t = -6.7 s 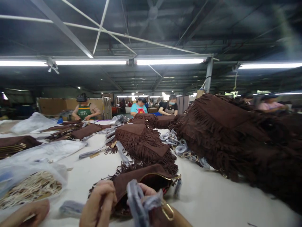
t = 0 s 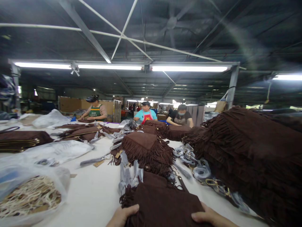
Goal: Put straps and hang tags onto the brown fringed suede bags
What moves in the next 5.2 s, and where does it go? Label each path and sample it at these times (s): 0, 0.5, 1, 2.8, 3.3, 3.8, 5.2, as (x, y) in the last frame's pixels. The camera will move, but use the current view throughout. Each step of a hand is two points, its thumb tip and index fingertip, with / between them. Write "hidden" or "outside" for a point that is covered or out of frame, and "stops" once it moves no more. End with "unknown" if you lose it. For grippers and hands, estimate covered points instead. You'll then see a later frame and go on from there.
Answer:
brown fringed suede bag: (163, 207) (168, 157) outside outside stops
brown fringed suede bag: (155, 180) (148, 114) (148, 183) (148, 196) (149, 197) (147, 193) (147, 193)
left hand: (141, 206)/(141, 207) (129, 155)/(128, 150) (87, 206)/(98, 191) outside/(122, 226) outside outside outside
right hand: (195, 215)/(183, 205) (193, 155)/(209, 130) (206, 226)/(187, 207) unknown

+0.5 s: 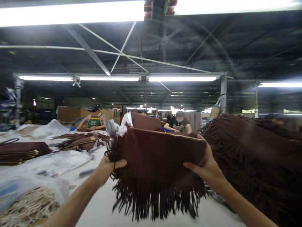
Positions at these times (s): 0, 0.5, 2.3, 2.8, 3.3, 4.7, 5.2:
brown fringed suede bag: (161, 161) outside outside stops
brown fringed suede bag: (145, 122) (147, 192) (148, 205) (149, 205) (147, 202) stops
kraft hang tag with string: hidden hidden hidden hidden hidden (76, 194) (103, 204)
left hand: (128, 161)/(127, 157) (87, 216)/(98, 201) outside outside outside outside (92, 217)/outside
right hand: (185, 159)/(198, 136) outside/(187, 214) unknown

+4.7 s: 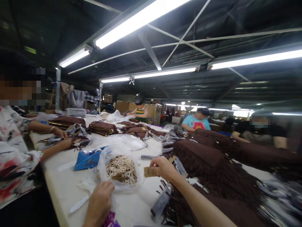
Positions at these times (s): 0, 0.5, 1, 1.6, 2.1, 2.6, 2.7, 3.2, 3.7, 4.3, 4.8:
kraft hang tag with string: (151, 172) (190, 198) outside outside hidden hidden hidden hidden hidden hidden hidden
purple plastic packet: (109, 220) outside stops
left hand: (108, 193)/(115, 194) (183, 204)/(178, 216) outside outside outside outside outside (185, 222)/(192, 226) outside outside outside
right hand: (154, 169)/(151, 170) (198, 192)/(192, 196) outside outside outside outside outside outside outside outside outside

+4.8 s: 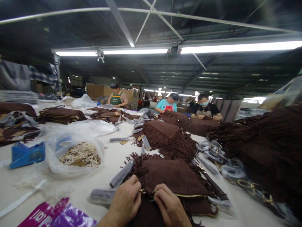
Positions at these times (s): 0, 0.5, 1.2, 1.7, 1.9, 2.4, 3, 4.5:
kraft hang tag with string: hidden (170, 214) (167, 214) (165, 210) (164, 210) (155, 211) hidden (142, 187)
left hand: (137, 193)/(141, 197) (134, 191)/(140, 190) (133, 189)/(140, 186) (133, 178)/(136, 182) (134, 187)/(138, 188) (137, 184)/(135, 190) (143, 182)/(142, 182) (135, 177)/(133, 180)
right hand: (158, 197)/(157, 205) (149, 179)/(150, 185) (144, 183)/(143, 188) (140, 181)/(139, 186) (141, 179)/(140, 186) (147, 187)/(142, 183) (143, 184)/(143, 191) (147, 188)/(147, 186)

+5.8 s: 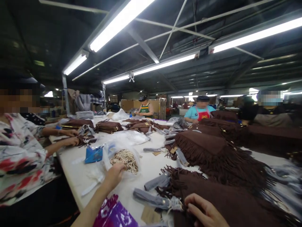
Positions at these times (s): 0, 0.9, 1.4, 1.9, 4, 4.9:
purple plastic packet: (115, 214) outside (117, 223) (110, 220) hidden hidden
left hand: (124, 171)/(127, 172) (122, 200)/(123, 206) (120, 194)/(119, 197) (118, 196)/(121, 196) unknown
right hand: (185, 207)/(185, 210) (165, 206)/(162, 212) (152, 213)/(148, 220) (126, 195)/(122, 196) unknown

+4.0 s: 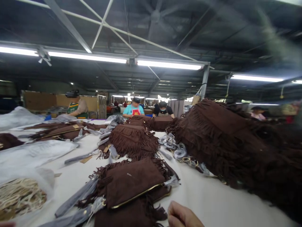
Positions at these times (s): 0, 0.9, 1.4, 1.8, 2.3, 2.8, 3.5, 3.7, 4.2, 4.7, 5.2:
brown fringed suede bag: (132, 182) (132, 182) (140, 171) (139, 179) (137, 177) (135, 178) (134, 179) (134, 178) (134, 178) (134, 176) (133, 176)
coiled plastic-wrapped strap: hidden hidden (206, 171) (198, 181) (182, 200) stops

